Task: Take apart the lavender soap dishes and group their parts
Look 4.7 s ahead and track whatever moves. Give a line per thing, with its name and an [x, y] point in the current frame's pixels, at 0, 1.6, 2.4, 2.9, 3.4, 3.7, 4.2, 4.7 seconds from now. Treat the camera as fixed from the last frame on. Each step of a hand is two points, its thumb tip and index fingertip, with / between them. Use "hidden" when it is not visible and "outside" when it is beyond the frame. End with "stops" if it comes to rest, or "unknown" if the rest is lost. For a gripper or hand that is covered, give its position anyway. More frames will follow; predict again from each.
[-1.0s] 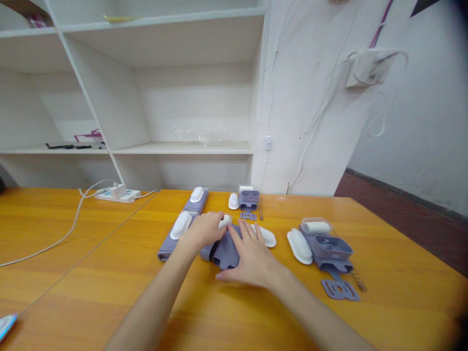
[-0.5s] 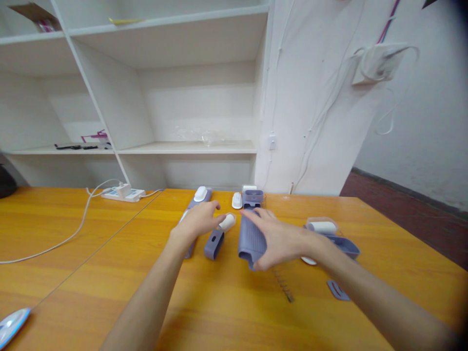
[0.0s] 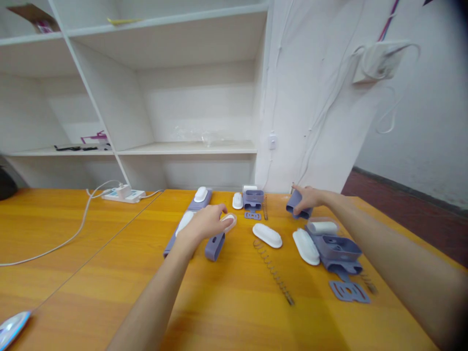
white roller in clear cap: [230, 222] [231, 221] [293, 195] [301, 194] [296, 194] [300, 196] stops
lavender oval end cap: [214, 246] [214, 246] [215, 248] [221, 239] [223, 243] [222, 239] [239, 211] [303, 200]
left hand: [232, 218]/[227, 216] [230, 225]/[223, 219] [230, 228]/[221, 221] [225, 242]/[215, 235] [216, 237]/[215, 235] [219, 229]/[216, 231] [220, 216]/[214, 216] [232, 222]/[235, 217]
right hand: [294, 213]/[294, 186] [283, 202]/[280, 192] [298, 199]/[295, 192] [302, 200]/[298, 189] [290, 195]/[297, 186] [254, 217]/[250, 202] [237, 218]/[238, 206] [299, 201]/[309, 197]

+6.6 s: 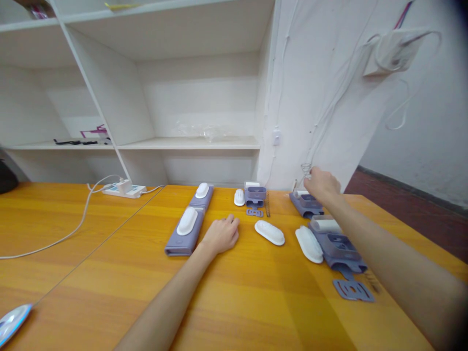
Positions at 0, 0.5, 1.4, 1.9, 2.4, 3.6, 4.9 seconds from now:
long metal spring: [307, 171] [332, 195] [336, 201] [334, 209] [344, 210] [283, 202] [293, 209]
white oval brush: [269, 232] [269, 232] [269, 232] [269, 232] [269, 232] [269, 232] [304, 167]
right hand: [309, 179]/[312, 175] [326, 199]/[331, 202] [328, 196]/[331, 195] [328, 201]/[329, 200] [337, 201]/[341, 200] [282, 203]/[285, 200] [298, 175]/[308, 164]

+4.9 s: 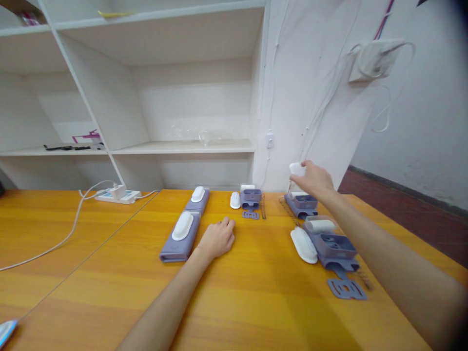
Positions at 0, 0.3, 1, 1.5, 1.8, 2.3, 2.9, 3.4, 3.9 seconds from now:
white oval brush: [297, 170] [333, 196] [322, 211] stops
lavender slotted plate: hidden hidden hidden [235, 228] [234, 231] [236, 233] [260, 207] [304, 201] [308, 212]
left hand: [232, 233]/[232, 230] [232, 232]/[232, 230] [231, 232]/[232, 228] [231, 233]/[239, 214] [238, 237]/[236, 214] [239, 227]/[234, 216] [237, 217]/[235, 215] stops
right hand: [292, 177]/[301, 166] [328, 198]/[337, 197] [320, 198]/[323, 197] [305, 178]/[304, 175] [254, 214]/[248, 207] [240, 233]/[234, 230] [263, 215]/[257, 206] [307, 206]/[301, 201] [309, 214]/[308, 213]

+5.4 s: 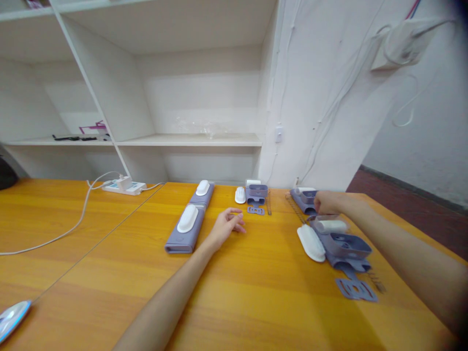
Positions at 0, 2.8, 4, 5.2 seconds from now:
left hand: [244, 214]/[241, 213] [244, 216]/[242, 214] [217, 195]/[208, 186] [211, 204]/[198, 188]
right hand: [314, 214]/[317, 212] [292, 200]/[303, 200] [262, 230]/[263, 236] [263, 231]/[263, 237]

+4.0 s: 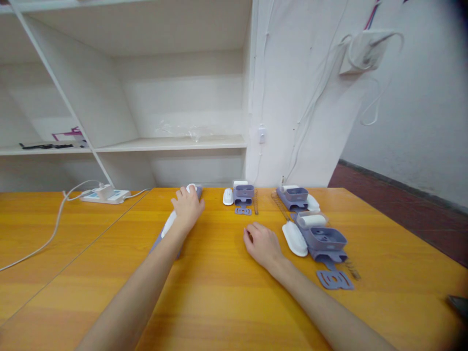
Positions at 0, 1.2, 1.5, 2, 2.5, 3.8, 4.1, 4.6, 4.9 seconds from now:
lavender soap dish with white brush: [194, 192] [192, 196] [191, 196] [192, 195] [193, 194] [196, 190] [199, 187] [235, 232] [239, 241]
clear plastic cap: hidden hidden hidden hidden hidden hidden hidden [252, 217] [262, 237]
left hand: [202, 198]/[193, 190] [197, 208]/[184, 192] [196, 217]/[184, 196] [201, 206]/[186, 191] [199, 205]/[186, 192] [200, 197]/[187, 183] [206, 196]/[191, 182] [229, 254]/[222, 223] [229, 262]/[226, 223]
right hand: [247, 230]/[248, 236] [248, 231]/[248, 237] [247, 231]/[248, 237] [248, 231]/[249, 237] [247, 231]/[249, 237] [247, 231]/[249, 237] [248, 231]/[249, 237] [252, 225]/[253, 212] [250, 243]/[250, 226]

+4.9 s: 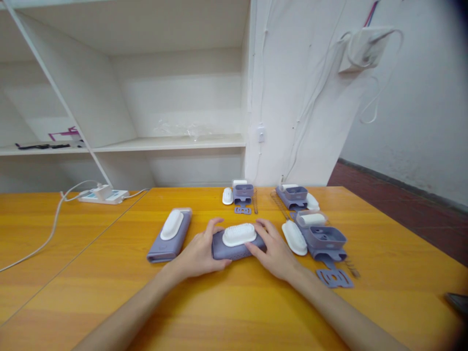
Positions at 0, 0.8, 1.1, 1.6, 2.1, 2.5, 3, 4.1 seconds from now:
lavender soap dish with white brush: [238, 241] [240, 251] [237, 253] [222, 249] [225, 258] [224, 258] [224, 255] [220, 244]
clear plastic cap: [261, 237] [262, 257] [261, 260] [259, 238] [253, 232] stops
white roller: hidden hidden hidden [245, 246] [249, 260] [249, 261] [250, 258] [252, 231]
left hand: [228, 262]/[225, 223] [236, 274]/[234, 226] [234, 281]/[235, 227] [219, 273]/[212, 221] [221, 281]/[220, 228] [220, 281]/[219, 231] [221, 279]/[218, 228] [221, 267]/[208, 220]
right hand: [249, 243]/[249, 226] [252, 272]/[247, 234] [253, 282]/[244, 238] [255, 243]/[258, 235] [242, 282]/[245, 244] [237, 284]/[246, 244] [242, 279]/[246, 235] [260, 238]/[254, 222]

